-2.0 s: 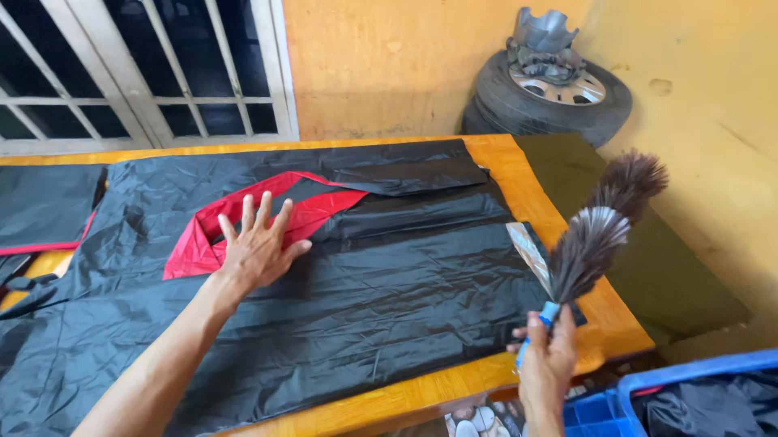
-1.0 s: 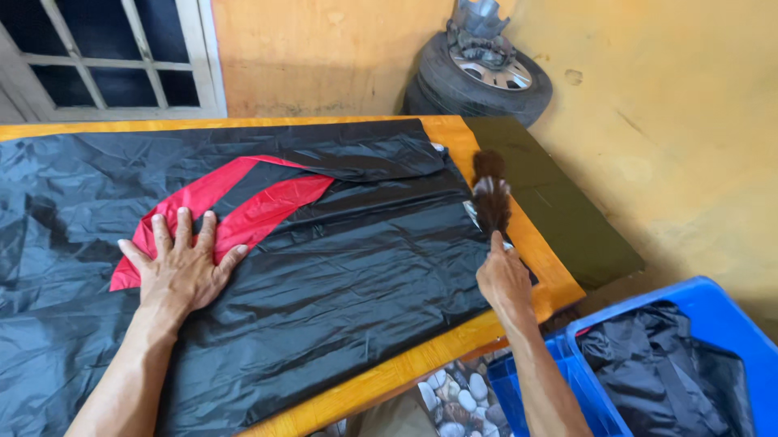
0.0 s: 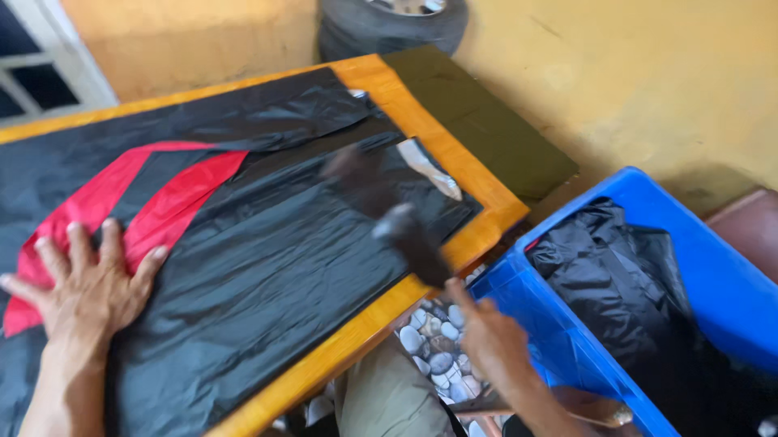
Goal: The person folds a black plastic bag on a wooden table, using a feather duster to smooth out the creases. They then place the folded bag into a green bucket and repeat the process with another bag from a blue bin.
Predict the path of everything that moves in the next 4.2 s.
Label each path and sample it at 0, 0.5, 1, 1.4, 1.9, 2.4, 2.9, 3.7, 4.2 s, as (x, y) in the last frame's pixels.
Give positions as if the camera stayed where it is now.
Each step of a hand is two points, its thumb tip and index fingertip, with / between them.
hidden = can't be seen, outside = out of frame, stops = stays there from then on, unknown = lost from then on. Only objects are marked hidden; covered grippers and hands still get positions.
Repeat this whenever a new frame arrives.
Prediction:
feather duster with blue handle: (402, 231) (222, 376) (187, 362) outside (434, 213) (495, 160) (508, 150) (479, 133) (311, 116)
black plastic garment with red panel: (201, 237) (201, 237) (201, 237) (201, 237) (201, 237) (176, 272) (199, 247) (191, 255) (180, 270)
left hand: (169, 252)/(120, 228) (111, 244)/(101, 227) (106, 233)/(96, 232) (119, 238)/(106, 226) (235, 329)/(215, 298) (246, 374)/(260, 357) (183, 262)/(192, 246) (118, 133)/(112, 110) (71, 237)/outside
right hand: (477, 336)/(454, 291) (365, 410)/(334, 382) (318, 415)/(287, 397) outside (505, 315)/(496, 281) (463, 248)/(479, 229) (456, 250)/(471, 235) (443, 247)/(459, 228) (356, 241)/(354, 206)

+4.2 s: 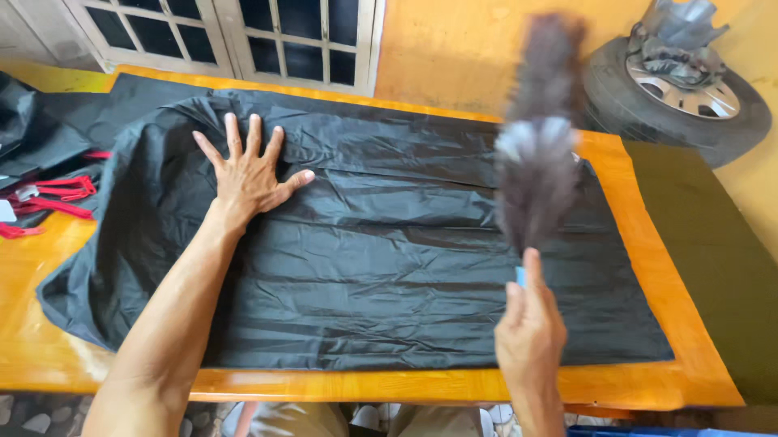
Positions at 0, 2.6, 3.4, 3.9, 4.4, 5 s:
feather duster with blue handle: (536, 164) (384, 338) (670, 233) (448, 191) (435, 185) (271, 221)
left hand: (315, 177)/(280, 132) (297, 174)/(283, 146) (300, 176)/(282, 149) (261, 130)/(259, 129) (351, 340)/(321, 271) (338, 359)/(308, 293)
right hand: (514, 295)/(531, 262) (528, 433)/(506, 396) (637, 310)/(646, 284) (485, 284)/(477, 257) (458, 281)/(456, 251) (356, 301)/(334, 276)

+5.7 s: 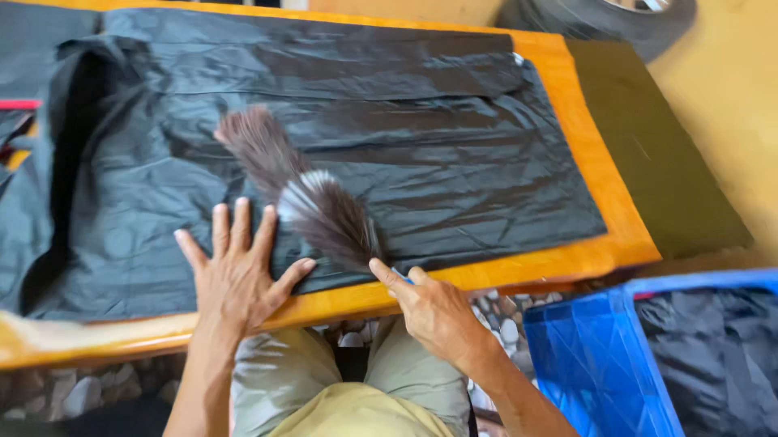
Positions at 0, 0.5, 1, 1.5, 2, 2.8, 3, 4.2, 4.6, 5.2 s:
feather duster with blue handle: (316, 206) (612, 189) (408, 219) (621, 168) (619, 177) stops
black plastic garment with red panel: (310, 152) (310, 152) (310, 152) (310, 152) (310, 152) (297, 176) (267, 169) (295, 168) (299, 168) (303, 168)
left hand: (309, 268)/(270, 220) (297, 266)/(256, 211) (198, 266)/(158, 220) (202, 261)/(154, 220) (230, 259)/(185, 209) (223, 210)/(187, 174) (217, 207)/(177, 169) unknown
right hand: (401, 301)/(375, 267) (588, 285)/(597, 248) (484, 345)/(464, 291) (608, 247)/(620, 231) (457, 139)/(455, 103) (372, 52)/(369, 41) (384, 45)/(379, 45) (404, 265)/(414, 230) (447, 264)/(474, 217) (387, 341)/(407, 298)

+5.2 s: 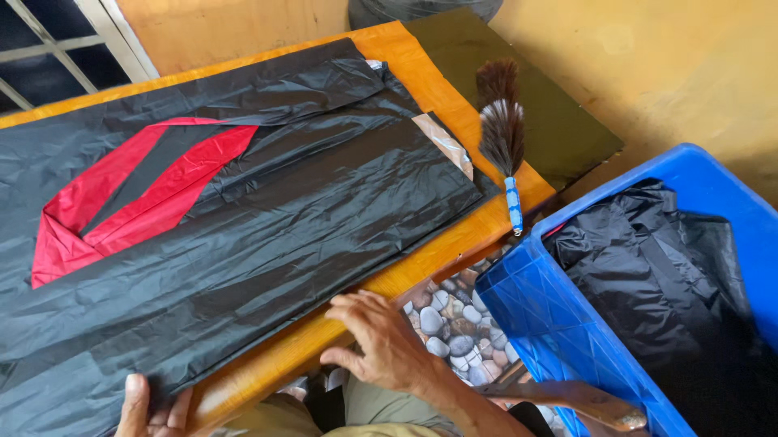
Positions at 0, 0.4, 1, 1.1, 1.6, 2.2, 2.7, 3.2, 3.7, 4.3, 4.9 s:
feather duster with blue handle: (503, 136) (503, 136) (503, 136) (503, 136) (503, 136) (503, 136) (501, 117) (341, 142) (504, 176) (359, 194) (161, 329)
black plastic garment with red panel: (213, 225) (188, 244) (206, 248) stops
left hand: (128, 386)/(135, 375) (127, 397)/(108, 419) outside (130, 399)/(69, 395) (34, 381)/outside (194, 310)/(153, 269) (207, 307)/(161, 267) (223, 320)/(179, 272) (227, 324)/(180, 278) (157, 320)/(94, 284) outside
right hand: (325, 364)/(334, 314) (417, 258)/(418, 236) (398, 239)/(410, 194) (348, 260)/(343, 212) (279, 263)/(276, 217) (284, 263)/(285, 214) (497, 174)/(511, 159) (405, 267)/(388, 223) (497, 278)/(500, 232) (407, 303)/(396, 268) (278, 376)/(244, 353)

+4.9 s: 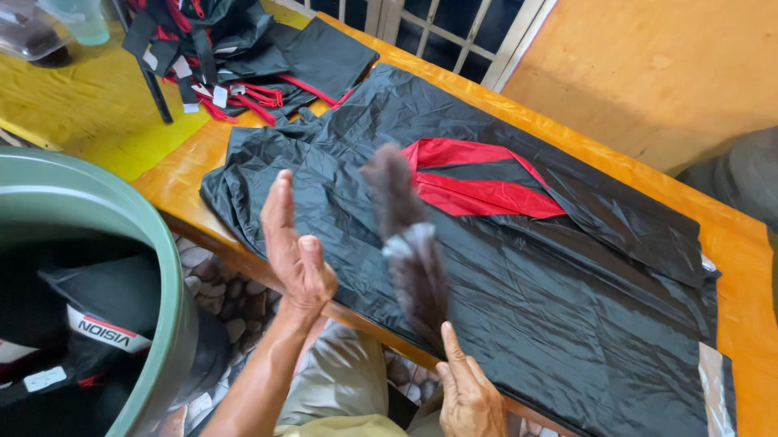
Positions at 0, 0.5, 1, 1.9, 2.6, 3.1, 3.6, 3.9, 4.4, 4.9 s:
feather duster with blue handle: (413, 257) (396, 267) outside outside stops
black plastic garment with red panel: (474, 243) (474, 243) (474, 243) (432, 238) (456, 223) (457, 236) (482, 233) stops
left hand: (311, 249)/(291, 193) (361, 262)/(342, 206) unknown
right hand: (445, 371)/(450, 334) (438, 380)/(427, 330) outside (599, 209)/(581, 181) (598, 305)/(593, 311) (555, 362)/(554, 357) (564, 341)/(602, 321) (570, 347)/(606, 327) (569, 367)/(601, 335) (570, 325)/(604, 297)

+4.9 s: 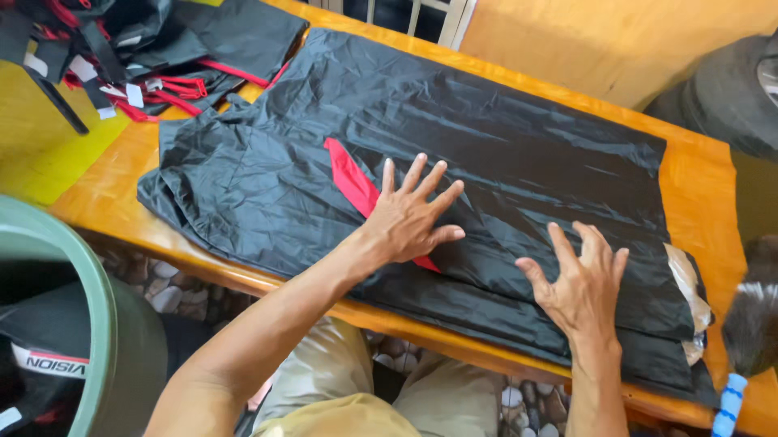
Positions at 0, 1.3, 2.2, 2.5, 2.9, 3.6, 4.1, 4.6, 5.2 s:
left hand: (463, 246)/(460, 195) (334, 181)/(330, 152) (377, 270)/(373, 217) (377, 269)/(379, 219) (430, 266)/(445, 218) (432, 253)/(432, 206) stops
right hand: (524, 272)/(554, 238) (459, 279)/(481, 240) (417, 305)/(449, 241) (416, 300)/(442, 249) (425, 297)/(450, 256) (528, 234)/(554, 209) (517, 248)/(564, 209) (586, 320)/(608, 278) (491, 244)/(519, 208)

